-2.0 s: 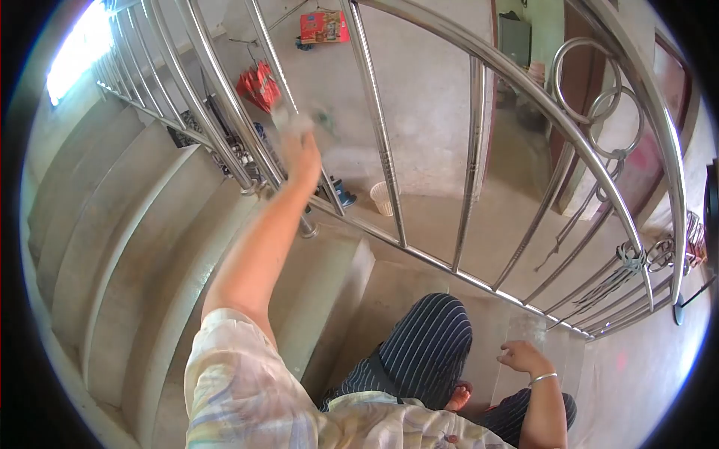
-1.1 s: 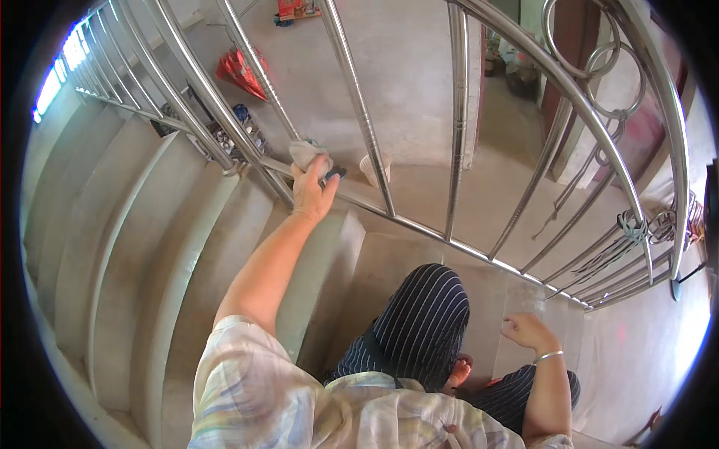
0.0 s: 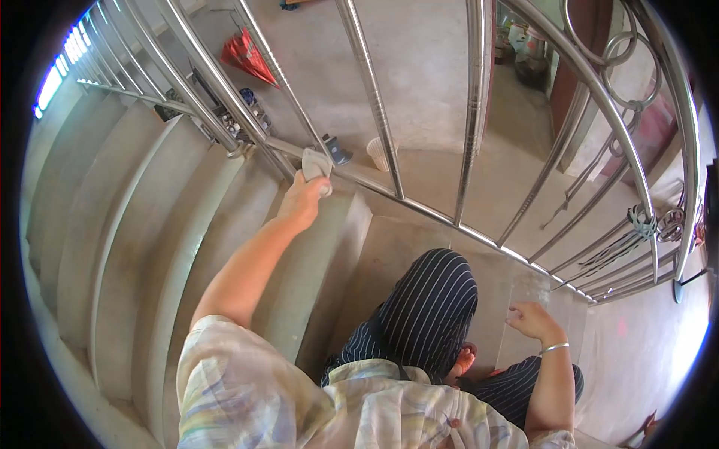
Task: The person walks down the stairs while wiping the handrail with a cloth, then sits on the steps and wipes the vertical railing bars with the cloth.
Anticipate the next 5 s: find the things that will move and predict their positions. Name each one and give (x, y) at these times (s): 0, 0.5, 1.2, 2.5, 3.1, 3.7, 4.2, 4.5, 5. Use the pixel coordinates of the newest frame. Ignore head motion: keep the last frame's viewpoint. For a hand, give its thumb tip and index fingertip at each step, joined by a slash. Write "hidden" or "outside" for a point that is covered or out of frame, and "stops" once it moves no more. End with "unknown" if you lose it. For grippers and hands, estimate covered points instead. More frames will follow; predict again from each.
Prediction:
grey-green cleaning cloth: (317, 166) (301, 149) (349, 196) (190, 107) (190, 34) (173, 34) (260, 138) (291, 164) (268, 166)
left hand: (314, 192)/(324, 179) (319, 172)/(320, 174) (333, 219)/(341, 220) (199, 106)/(178, 102) (198, 49)/(189, 32) (195, 30)/(196, 18) (273, 145)/(269, 130) (293, 161)/(282, 155) (285, 174)/(263, 159)
right hand: (510, 322)/(513, 310) (512, 322)/(515, 310) (511, 323)/(513, 311) (501, 317)/(503, 306) (495, 310)/(498, 301) (499, 309)/(502, 301) (499, 314)/(503, 305) (501, 315)/(505, 307) (505, 318)/(508, 308)

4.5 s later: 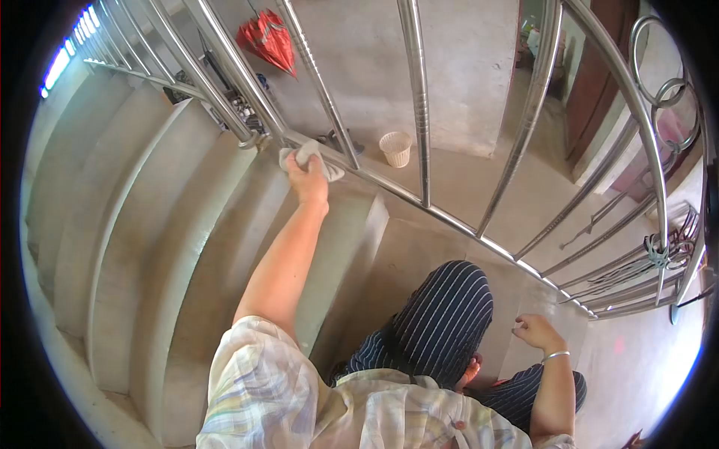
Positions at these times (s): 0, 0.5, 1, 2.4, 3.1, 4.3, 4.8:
grey-green cleaning cloth: (311, 161) (284, 159) (278, 148) (311, 122) (289, 50) (312, 122) (390, 2)
left hand: (314, 158)/(302, 150) (301, 169)/(279, 152) (306, 154)/(275, 136) (311, 146)/(321, 119) (260, 16)/(281, 6) (324, 129)/(292, 93) (437, 10)/outside
right hand: (515, 332)/(519, 323) (518, 334)/(521, 325) (515, 332)/(518, 323) (516, 331)/(519, 321) (518, 337)/(521, 326) (505, 349)/(509, 338) (523, 354)/(528, 337)

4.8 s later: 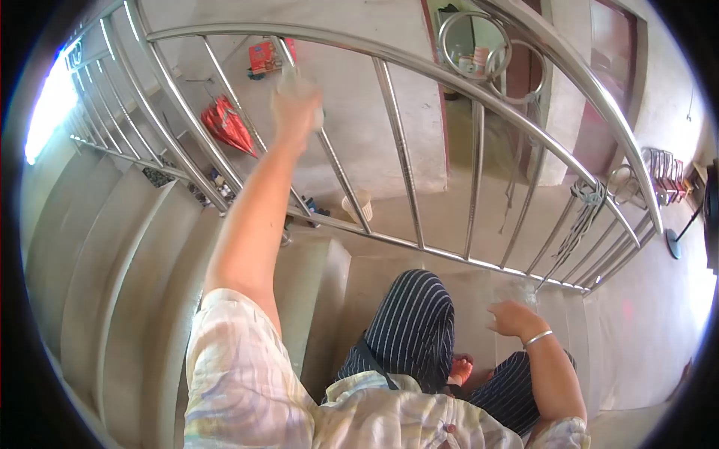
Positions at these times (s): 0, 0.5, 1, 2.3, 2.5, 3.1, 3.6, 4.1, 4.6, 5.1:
grey-green cleaning cloth: (297, 95) (340, 195) (358, 178) (389, 80) (412, 195) (476, 129) (494, 267) (573, 154) (556, 151) (546, 135)
left hand: (323, 93)/(300, 86) (352, 192)/(341, 182) (369, 171)/(345, 146) (404, 91)/(391, 77) (417, 191)/(400, 173) (500, 147)/(497, 137) (499, 281)/(504, 285) (477, 259)/(488, 263) (484, 298)/(488, 295) (486, 292)/(490, 292)
right hand: (489, 327)/(491, 312) (500, 321)/(504, 313) (497, 319)/(501, 310) (492, 322)/(495, 308) (493, 322)/(497, 308) (494, 323)/(497, 309) (493, 296)/(500, 266) (576, 157)/(577, 144) (546, 159)/(560, 141) (543, 157)/(551, 132)

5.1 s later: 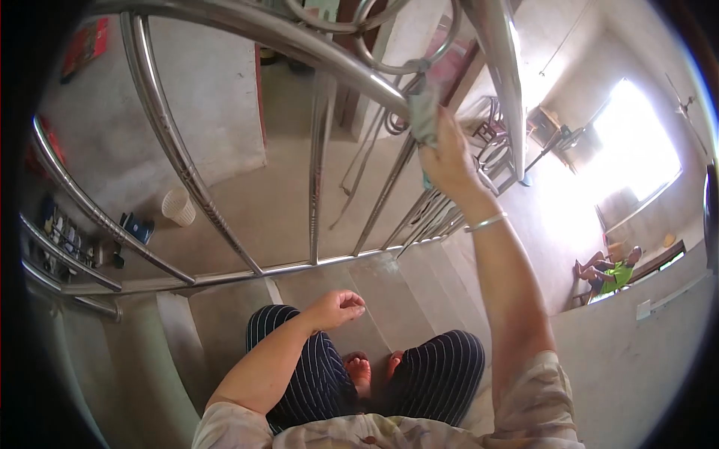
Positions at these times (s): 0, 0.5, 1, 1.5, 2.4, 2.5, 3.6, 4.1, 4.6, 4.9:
grey-green cleaning cloth: (424, 114) (456, 160) outside (513, 103) (519, 110) (517, 119) hidden hidden outside (314, 1)
right hand: (418, 145)/(430, 109) (460, 171)/(464, 143) outside (495, 114)/(514, 84) (497, 111)/(523, 96) (499, 117)/(523, 103) unknown

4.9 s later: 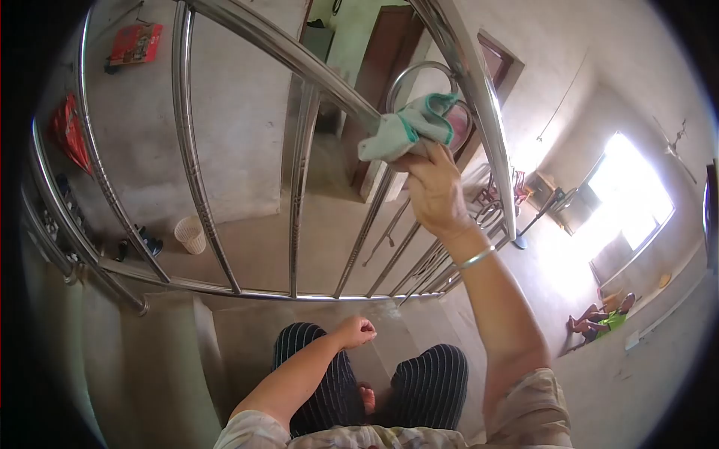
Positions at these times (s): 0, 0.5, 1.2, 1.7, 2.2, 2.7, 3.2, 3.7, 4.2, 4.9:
grey-green cleaning cloth: (409, 128) (399, 110) (433, 141) (415, 179) (433, 174) (339, 68) (325, 89) hidden (338, 84) (292, 238)
left hand: (375, 334)/(373, 334) (374, 332)/(372, 333) (373, 331)/(373, 331) (373, 331)/(372, 331) (371, 329)/(371, 330) (373, 329)/(373, 330) (375, 331)/(374, 332) (369, 357)/(369, 353) (375, 343)/(374, 338) (369, 331)/(371, 329)
right hand: (415, 168)/(395, 149) (411, 150)/(391, 127) (438, 168)/(430, 150) (440, 189)/(430, 175) (458, 153)/(451, 133) (374, 34)/(355, 6) (330, 98)/(340, 62) unknown

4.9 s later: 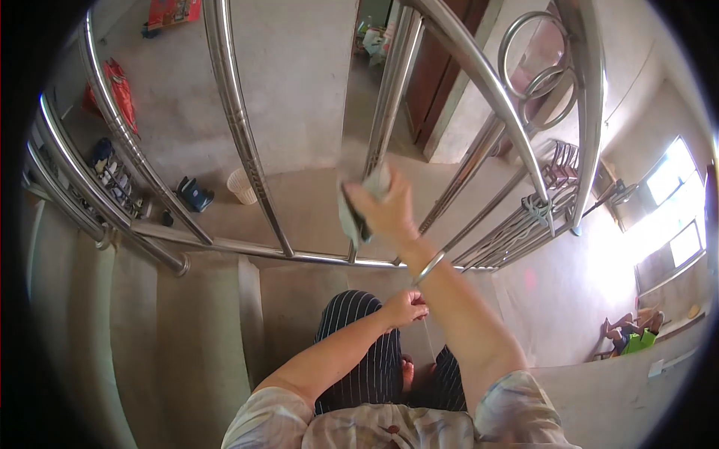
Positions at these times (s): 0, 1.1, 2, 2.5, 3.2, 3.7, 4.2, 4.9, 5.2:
grey-green cleaning cloth: (362, 202) (356, 259) (425, 215) (437, 224) (410, 246) (454, 162) (404, 257) (417, 130) (356, 186)
left hand: (429, 310)/(431, 308) (425, 300)/(425, 293) (427, 300)/(426, 300) (428, 303)/(427, 302) (428, 298)/(426, 299) (428, 301)/(429, 302) (426, 297)/(426, 297) stops
right hand: (348, 187)/(364, 168) (355, 261)/(355, 245) (419, 209)/(422, 210) (430, 234)/(438, 216) (398, 246)/(407, 234) (447, 167)/(460, 153) (393, 259)/(407, 246) (429, 125)/(430, 96) (359, 187)/(373, 155)

